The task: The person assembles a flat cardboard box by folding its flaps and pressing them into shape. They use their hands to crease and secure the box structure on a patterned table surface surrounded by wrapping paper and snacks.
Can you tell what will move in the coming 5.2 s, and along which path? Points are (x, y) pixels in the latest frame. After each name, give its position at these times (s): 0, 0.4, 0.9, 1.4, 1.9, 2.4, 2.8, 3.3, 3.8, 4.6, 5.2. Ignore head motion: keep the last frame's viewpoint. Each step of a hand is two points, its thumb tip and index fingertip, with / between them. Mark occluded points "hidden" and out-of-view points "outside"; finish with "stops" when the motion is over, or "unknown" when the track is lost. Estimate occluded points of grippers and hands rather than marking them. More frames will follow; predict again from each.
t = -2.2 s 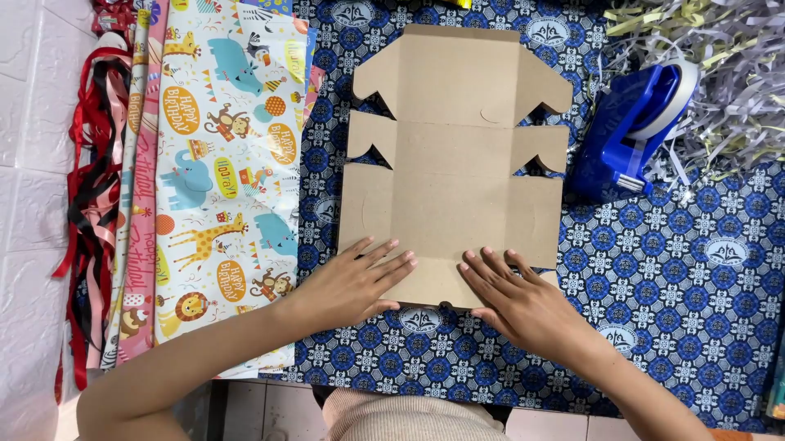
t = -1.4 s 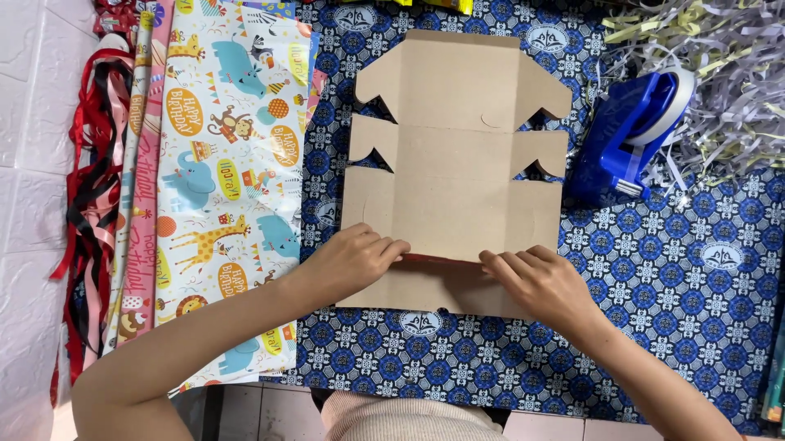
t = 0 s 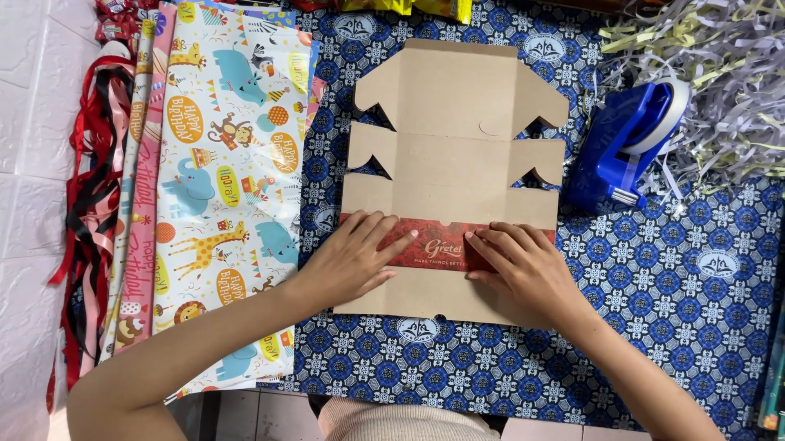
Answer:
brown cardboard box with red print: (451, 169) (452, 171) (452, 172) (454, 170) (452, 167) (454, 165) (452, 161) (453, 151) (453, 146) (455, 143) (459, 158)
animal print birthday wrapping paper: (229, 194) (230, 199) (194, 192) (220, 180) (231, 188) (220, 186) (230, 187) stops
left hand: (394, 272)/(410, 237) (256, 251)/(246, 214) (200, 238)/(197, 198) (352, 258)/(351, 215) (298, 263)/(278, 227) (283, 252)/(262, 217) (455, 208)/(467, 195) (438, 171)/(454, 170) (433, 180)/(443, 180) (434, 181)/(446, 180) (439, 186)/(451, 191)
right hand: (469, 273)/(471, 239) (469, 274)/(473, 241) (471, 277)/(470, 236) (469, 274)/(471, 237) (468, 275)/(470, 237) (467, 274)/(470, 233) (467, 246)/(475, 237) (456, 178)/(458, 187) (461, 187)/(450, 184) (462, 186)/(448, 186) (481, 194)/(471, 187)

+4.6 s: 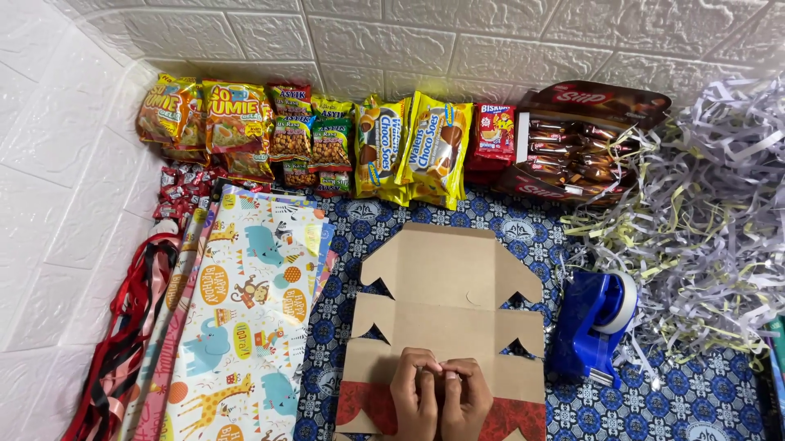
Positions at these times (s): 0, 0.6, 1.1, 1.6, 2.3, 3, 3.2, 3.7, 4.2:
brown cardboard box with red print: (446, 333) (450, 349) (446, 354) (444, 341) (441, 373) (441, 351) stops
animal print birthday wrapping paper: (245, 333) (245, 333) (245, 333) (245, 333) (245, 333) (263, 324) (262, 323) (254, 331) (210, 333)
left hand: (428, 370)/(439, 372) (433, 379)/(444, 383) outside outside/(405, 407) outside (380, 344)/(380, 328) (345, 324)/(343, 299) (255, 369)/(225, 342) (212, 371)/(181, 344)
right hand: (454, 372)/(441, 370) (471, 382)/(462, 375) outside outside/(467, 413) outside (491, 352)/(497, 354) (490, 339)/(492, 333) (487, 341)/(481, 323) (483, 346)/(471, 324)

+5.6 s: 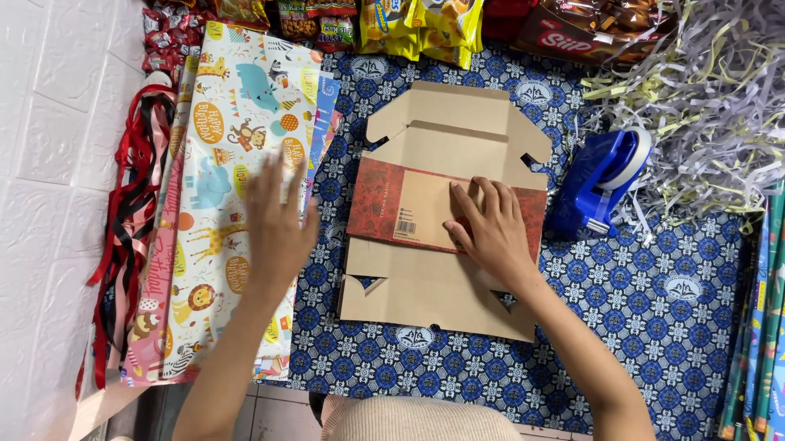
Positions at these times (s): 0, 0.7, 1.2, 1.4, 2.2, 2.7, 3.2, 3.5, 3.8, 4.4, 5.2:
left hand: (312, 199)/(308, 160) (434, 217)/(438, 178) (428, 218)/(433, 180) (427, 185)/(428, 143) (433, 185)/(434, 156) (435, 185)/(439, 158) (435, 185)/(436, 158) (434, 184)/(424, 155) (434, 186)/(420, 156) (441, 186)/(444, 153) (441, 187)/(447, 154)
right hand: (447, 222)/(454, 185) (446, 224)/(452, 185) (444, 226)/(452, 185) (441, 235)/(449, 192) (467, 190)/(469, 162) (464, 186)/(459, 162) (461, 184)/(452, 160) (474, 184)/(465, 163) (476, 184)/(476, 161) (454, 188)/(458, 156) (453, 188)/(451, 155)

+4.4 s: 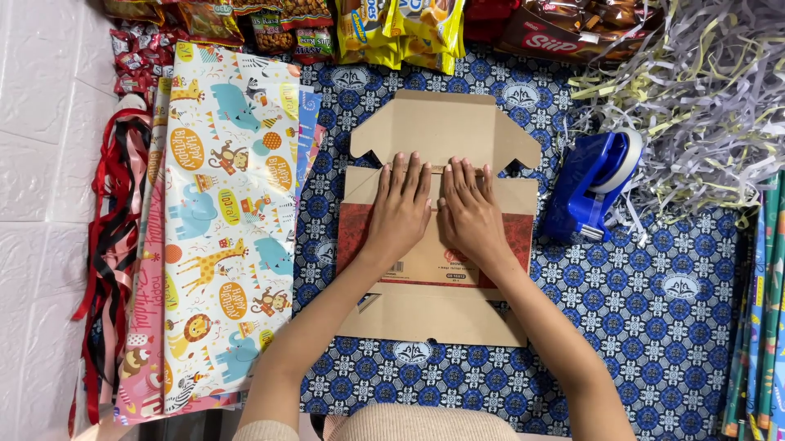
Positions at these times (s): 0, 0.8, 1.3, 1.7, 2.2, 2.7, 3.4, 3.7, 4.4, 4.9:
left hand: (428, 198)/(430, 165) (429, 199)/(434, 166) (425, 199)/(411, 161) (428, 199)/(413, 161) (431, 199)/(434, 168) (430, 199)/(433, 167) (428, 200)/(422, 164) (426, 200)/(408, 160) (429, 199)/(417, 163) (429, 201)/(432, 168)

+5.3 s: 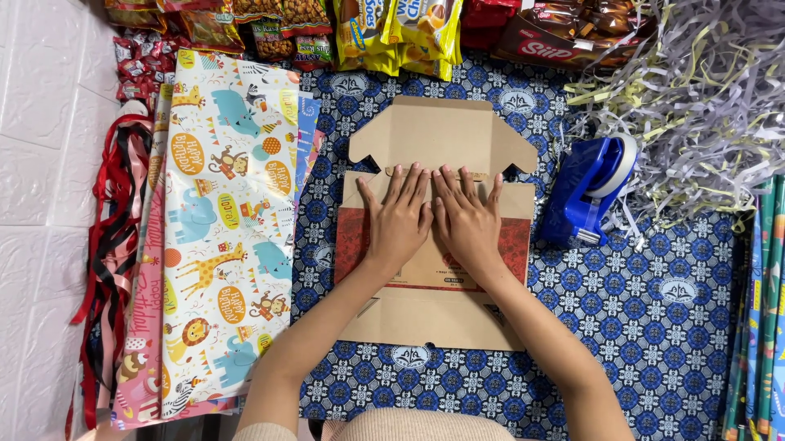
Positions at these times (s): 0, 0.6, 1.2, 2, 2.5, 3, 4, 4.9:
right hand: (439, 201)/(433, 172) (448, 199)/(451, 167) (441, 199)/(444, 167) (440, 200)/(436, 170) (447, 198)/(446, 167) (447, 199)/(445, 169) (440, 200)/(440, 171) (439, 201)/(434, 171)

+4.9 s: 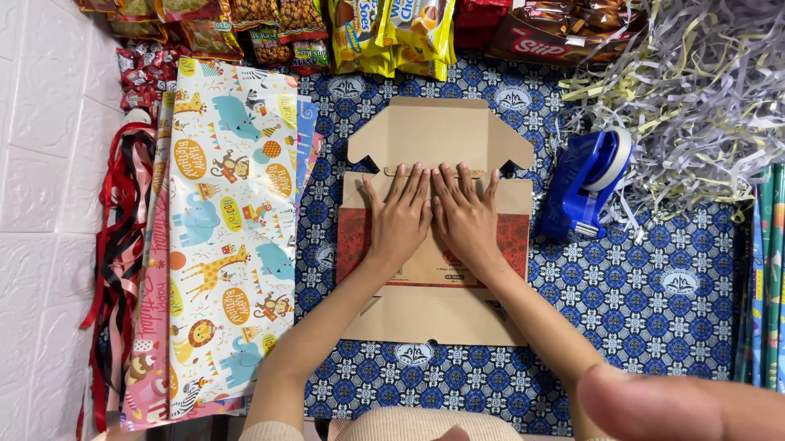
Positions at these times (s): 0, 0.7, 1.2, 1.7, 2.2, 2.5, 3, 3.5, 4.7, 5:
left hand: (426, 202)/(429, 171) (423, 203)/(423, 169) (425, 203)/(425, 170) (425, 203)/(428, 171) (424, 203)/(419, 167) (424, 203)/(411, 167) (426, 205)/(412, 169) (427, 204)/(425, 172) (424, 203)/(418, 167) (424, 203)/(415, 168)
right hand: (438, 198)/(431, 170) (445, 196)/(442, 167) (441, 198)/(438, 167) (436, 199)/(430, 170) (442, 195)/(440, 166) (448, 194)/(450, 164) (440, 197)/(442, 167) (434, 202)/(430, 172) (448, 196)/(447, 166) (449, 196)/(450, 165)

